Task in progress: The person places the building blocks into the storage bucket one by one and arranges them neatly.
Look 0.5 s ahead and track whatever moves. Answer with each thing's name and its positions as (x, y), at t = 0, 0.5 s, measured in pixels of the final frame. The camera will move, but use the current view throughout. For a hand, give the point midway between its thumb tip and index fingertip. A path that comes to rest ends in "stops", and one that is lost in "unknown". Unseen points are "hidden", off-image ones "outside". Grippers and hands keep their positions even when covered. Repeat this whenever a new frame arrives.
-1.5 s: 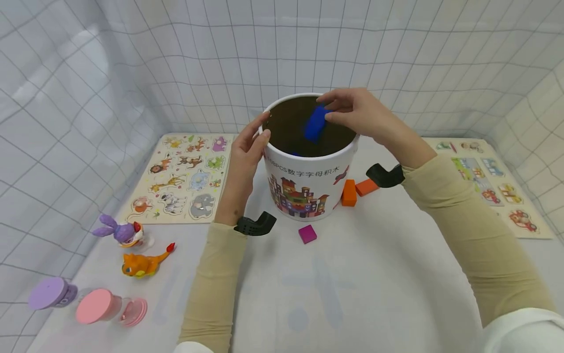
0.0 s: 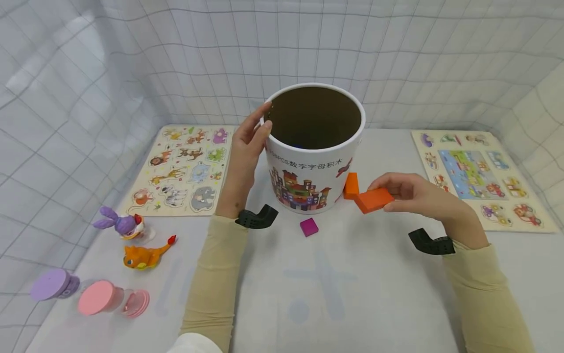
red-orange rectangular block: (374, 200) (322, 110)
right hand: (366, 195) (316, 111)

